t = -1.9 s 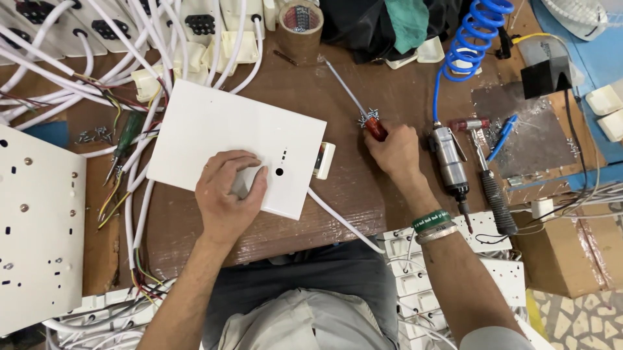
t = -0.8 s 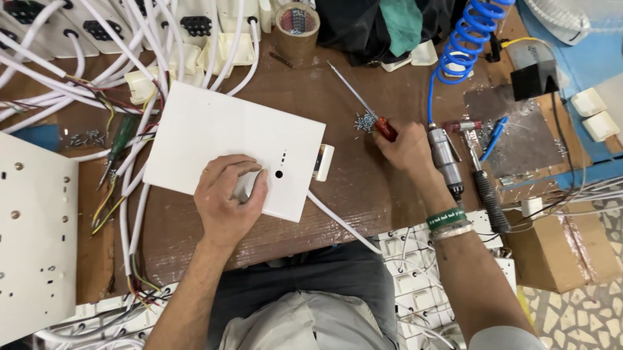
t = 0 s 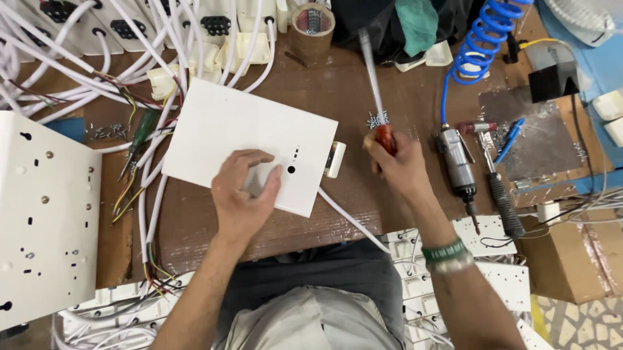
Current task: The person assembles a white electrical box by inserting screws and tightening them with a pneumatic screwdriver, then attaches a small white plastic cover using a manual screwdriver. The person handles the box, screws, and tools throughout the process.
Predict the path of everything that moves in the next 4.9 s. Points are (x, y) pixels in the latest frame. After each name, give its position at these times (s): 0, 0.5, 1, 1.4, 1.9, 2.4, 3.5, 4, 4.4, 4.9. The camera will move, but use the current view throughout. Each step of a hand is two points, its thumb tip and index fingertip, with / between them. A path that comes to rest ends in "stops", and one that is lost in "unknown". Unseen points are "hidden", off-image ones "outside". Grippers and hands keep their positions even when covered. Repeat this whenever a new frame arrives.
white electrical box: (250, 146) (250, 146) (250, 146) (250, 146) (250, 146) (250, 146) (266, 156) (292, 166) stops
red-handled screwdriver: (381, 117) (363, 183) (356, 205) (358, 213) (360, 211) (362, 212) (352, 133) (385, 162) (406, 174) (429, 259)
small white plastic cover: (336, 159) (336, 159) (336, 159) (336, 159) (336, 159) (336, 159) (341, 177) (358, 202) stops
small metal screw: hidden (344, 207) (310, 180) (285, 160) (285, 160) (285, 162) (331, 47) (400, 75) (410, 90) (361, 211)
left hand: (279, 166)/(272, 162) (342, 212)/(349, 204) (284, 165)/(285, 154) (271, 157)/(278, 158) (272, 154)/(279, 161) (275, 153)/(281, 161) (211, 171)/(187, 148) (235, 156)/(217, 132) (336, 220)/(348, 163) (340, 215)/(363, 191)
right hand: (364, 144)/(371, 152) (347, 205)/(345, 201) (357, 228)/(364, 203) (364, 232)/(368, 209) (371, 229)/(371, 208) (374, 231)/(372, 208) (341, 159)/(348, 162) (364, 179)/(368, 191) (393, 193)/(394, 200) (446, 289)/(445, 262)

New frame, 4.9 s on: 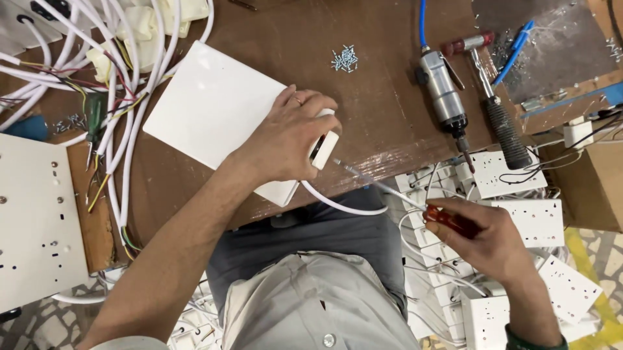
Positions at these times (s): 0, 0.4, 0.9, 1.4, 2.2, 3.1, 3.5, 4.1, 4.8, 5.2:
red-handled screwdriver: (414, 203) (402, 208) (393, 205) (387, 204) (389, 202) (391, 207) (390, 205) (397, 194) (396, 205) (396, 196)
small metal screw: (335, 160) (327, 168) (324, 169) (323, 169) (322, 170) (326, 170) (326, 169) (325, 166) (332, 169) (327, 167)
left hand: (309, 169)/(329, 138) (306, 172)/(331, 140) (306, 175)/(323, 141) (304, 175)/(326, 140) (310, 177)/(326, 140) (317, 172)/(329, 135) (246, 77)/(196, 46) (240, 75)/(185, 57) stops
right hand: (433, 232)/(431, 204) (418, 234)/(416, 207) (405, 227)/(402, 204) (397, 225)/(395, 204) (399, 223)/(410, 209) (413, 208)/(404, 229) (406, 221)/(413, 204) (410, 211)/(417, 193) (413, 212)/(412, 215) (409, 216)/(413, 200)

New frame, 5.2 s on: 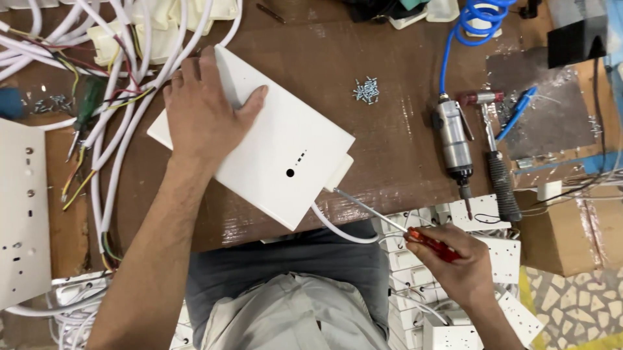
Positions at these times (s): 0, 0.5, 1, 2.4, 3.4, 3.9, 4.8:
white electrical box: (251, 137) (253, 138) (253, 134) (255, 132) (214, 124) (218, 141) (218, 141)
red-handled screwdriver: (400, 227) (399, 227) (401, 224) (423, 215) (357, 123) (479, 81) (396, 100)
small white plastic cover: (340, 172) (341, 172) (339, 170) (340, 165) (333, 146) (340, 177) (340, 177)
left hand: (263, 88)/(206, 54) (263, 88)/(209, 54) (263, 86)/(209, 51) (261, 81)/(209, 49) (126, 110)/(118, 91) (304, 241)/(295, 265) (430, 241)/(416, 215)
right hand: (411, 249)/(416, 233) (415, 242)/(417, 232) (412, 243)/(422, 230) (433, 245)/(437, 250) (303, 177)/(321, 102) (404, 88)/(427, 119) (375, 141)/(389, 137)

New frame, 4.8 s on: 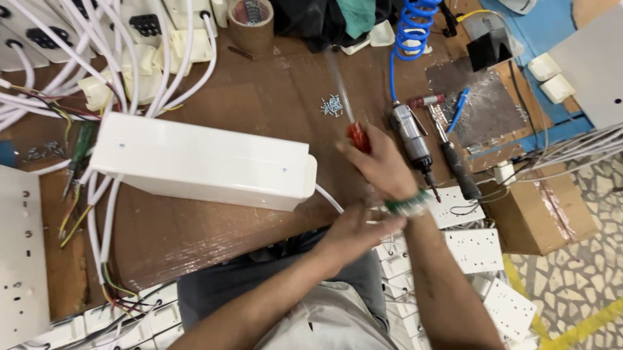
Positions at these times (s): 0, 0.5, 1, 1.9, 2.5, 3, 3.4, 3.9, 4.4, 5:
white electrical box: (202, 160) (202, 160) (225, 166) (214, 170) (216, 171) (217, 170) (222, 169) (217, 168) (219, 166) (213, 164)
red-handled screwdriver: (350, 117) (397, 192) (390, 192) (397, 181) (397, 187) (393, 182) (397, 181) (395, 181) (390, 186) (376, 226)
small white plastic cover: (310, 176) (310, 176) (307, 184) (307, 190) (310, 189) (309, 189) (313, 188) (311, 187) (311, 187) (304, 184)
left hand: (396, 220)/(385, 206) (203, 124)/(179, 101) (177, 129)/(157, 117) (152, 127)/(140, 120) (152, 126)/(138, 121) (153, 126)/(140, 119) (156, 123)/(146, 117) (151, 121)/(138, 116) (153, 122)/(141, 115) (144, 116)/(135, 113)
right hand: (340, 150)/(352, 147) (420, 210)/(414, 190) (411, 208)/(406, 189) (411, 192)/(423, 178) (416, 197)/(418, 181) (413, 195)/(413, 175) (415, 195)/(421, 177) (417, 197)/(422, 180) (408, 206)/(401, 183) (393, 245)/(391, 225)

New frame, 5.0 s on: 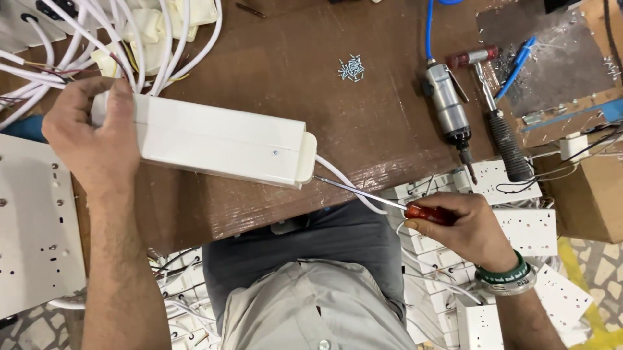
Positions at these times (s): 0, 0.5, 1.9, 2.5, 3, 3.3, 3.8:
red-handled screwdriver: (394, 204) (390, 210) (397, 205) (397, 207) (404, 206) (413, 183) (416, 178)
small white plastic cover: (308, 157) (309, 157) (315, 163) (316, 171) (314, 170) (312, 167) (317, 170)
right hand: (413, 227)/(412, 205) (407, 232)/(408, 212) (419, 234)/(424, 213) (417, 225)/(424, 207) (429, 225)/(420, 220) (435, 207)/(433, 192) (434, 201)/(436, 181)

